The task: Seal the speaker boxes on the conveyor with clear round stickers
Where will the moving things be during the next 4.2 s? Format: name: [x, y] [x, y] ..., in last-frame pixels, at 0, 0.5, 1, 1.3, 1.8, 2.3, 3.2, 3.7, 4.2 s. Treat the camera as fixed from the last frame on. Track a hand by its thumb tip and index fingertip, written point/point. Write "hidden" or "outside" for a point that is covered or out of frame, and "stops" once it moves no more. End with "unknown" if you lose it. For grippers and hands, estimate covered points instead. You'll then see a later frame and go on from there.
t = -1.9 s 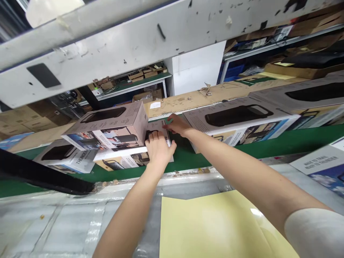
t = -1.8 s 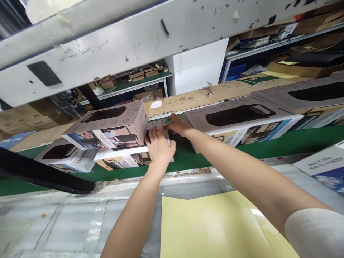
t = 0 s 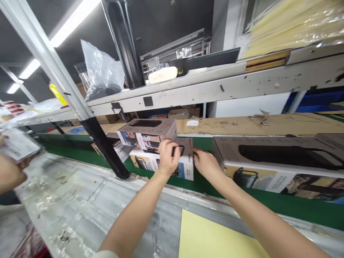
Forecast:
speaker box: [148, 134] [148, 135] [159, 133] [152, 132] stops
speaker box: [163, 162] [155, 162] stops
empty yellow backing sheet: hidden hidden [179, 187] [175, 197] [180, 208] [247, 245] outside outside hidden
stack of yellow sticker sheets: [218, 240] [218, 240] [218, 240] [218, 240] [218, 240] [218, 240] outside outside outside
right hand: [194, 157]/[187, 151] [160, 155]/[164, 138] [191, 166]/[192, 145] [201, 233]/[191, 196] outside outside outside outside outside

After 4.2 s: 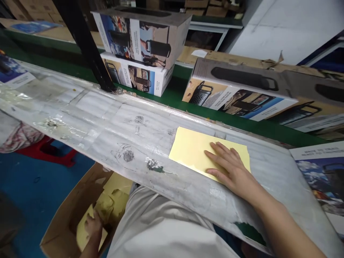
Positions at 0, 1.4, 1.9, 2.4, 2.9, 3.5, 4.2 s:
speaker box: [239, 88] [239, 88] [239, 88] [239, 88] [239, 88] [239, 88] [209, 84]
clear round sticker: hidden [183, 154] [195, 153] hidden hidden hidden [238, 49]
left hand: [111, 184]/[112, 179] [187, 142]/[188, 144] [186, 141]/[188, 143] [183, 150]/[188, 143] [183, 152]/[188, 143] [184, 152]/[189, 143] [186, 58]/[182, 58]
right hand: [208, 169]/[203, 153] [191, 157]/[180, 157] [197, 158]/[201, 163] [199, 161]/[190, 150] [199, 159]/[184, 147] [204, 164]/[192, 156] [243, 44]/[270, 9]

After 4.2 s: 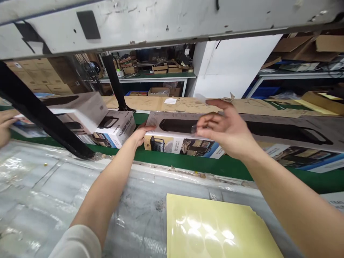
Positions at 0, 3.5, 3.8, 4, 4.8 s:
speaker box: [185, 135] [149, 129] [146, 128] [146, 129] [139, 139]
right hand: [197, 131]/[206, 103] [176, 122]/[183, 120] [178, 133]/[179, 118] [176, 142]/[173, 129] outside

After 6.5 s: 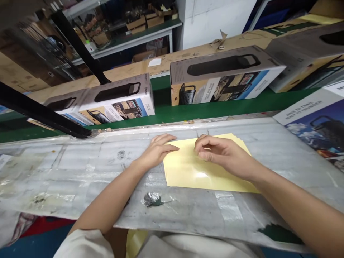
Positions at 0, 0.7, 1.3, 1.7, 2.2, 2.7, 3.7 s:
speaker box: [224, 75] [224, 75] [224, 75] [224, 75] [224, 75] [224, 75] [197, 78]
clear round sticker: [196, 151] [187, 155] hidden hidden hidden hidden [167, 69]
clear round sticker: hidden hidden [170, 151] [172, 154] [172, 156] [172, 158] hidden
left hand: [174, 150]/[179, 150] [173, 150]/[178, 150] [170, 149]/[179, 150] [169, 149]/[178, 150] [170, 149]/[178, 150] [171, 149]/[178, 150] [160, 78]/[158, 78]
right hand: [192, 154]/[194, 155] [187, 157]/[187, 156] [188, 162]/[168, 153] [188, 162]/[171, 156] [189, 160]/[172, 158] [187, 161]/[175, 162] [167, 69]/[169, 47]

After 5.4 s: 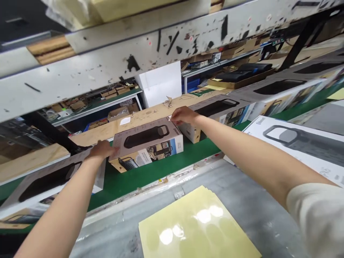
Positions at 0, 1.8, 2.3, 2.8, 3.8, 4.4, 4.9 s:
speaker box: [146, 143] [136, 146] [133, 146] stops
clear round sticker: hidden hidden hidden hidden [150, 235] [150, 237] [161, 217]
left hand: [123, 144]/[118, 141] [161, 123]/[167, 121] [172, 147]/[174, 155] [155, 235]/[160, 217] outside/[152, 207] stops

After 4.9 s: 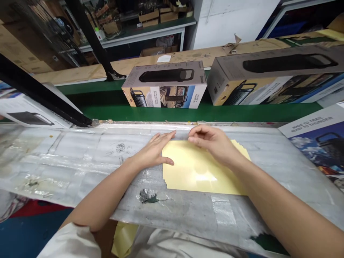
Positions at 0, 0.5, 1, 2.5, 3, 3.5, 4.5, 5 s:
speaker box: [277, 74] [277, 74] [277, 74] hidden [254, 76] [251, 75] [225, 78] [188, 82]
clear round sticker: [189, 137] hidden hidden [220, 57] [200, 70] [198, 70] hidden hidden
clear round sticker: hidden [168, 145] [163, 145] hidden hidden hidden hidden [249, 48]
left hand: [178, 166]/[178, 131] [175, 165]/[173, 138] [169, 159]/[171, 138] unknown
right hand: [186, 139]/[188, 138] [191, 152]/[168, 147] [186, 155]/[170, 148] [222, 54]/[232, 23] [203, 64]/[194, 45] [206, 68]/[192, 51] [209, 71]/[224, 44] [244, 49]/[248, 46]

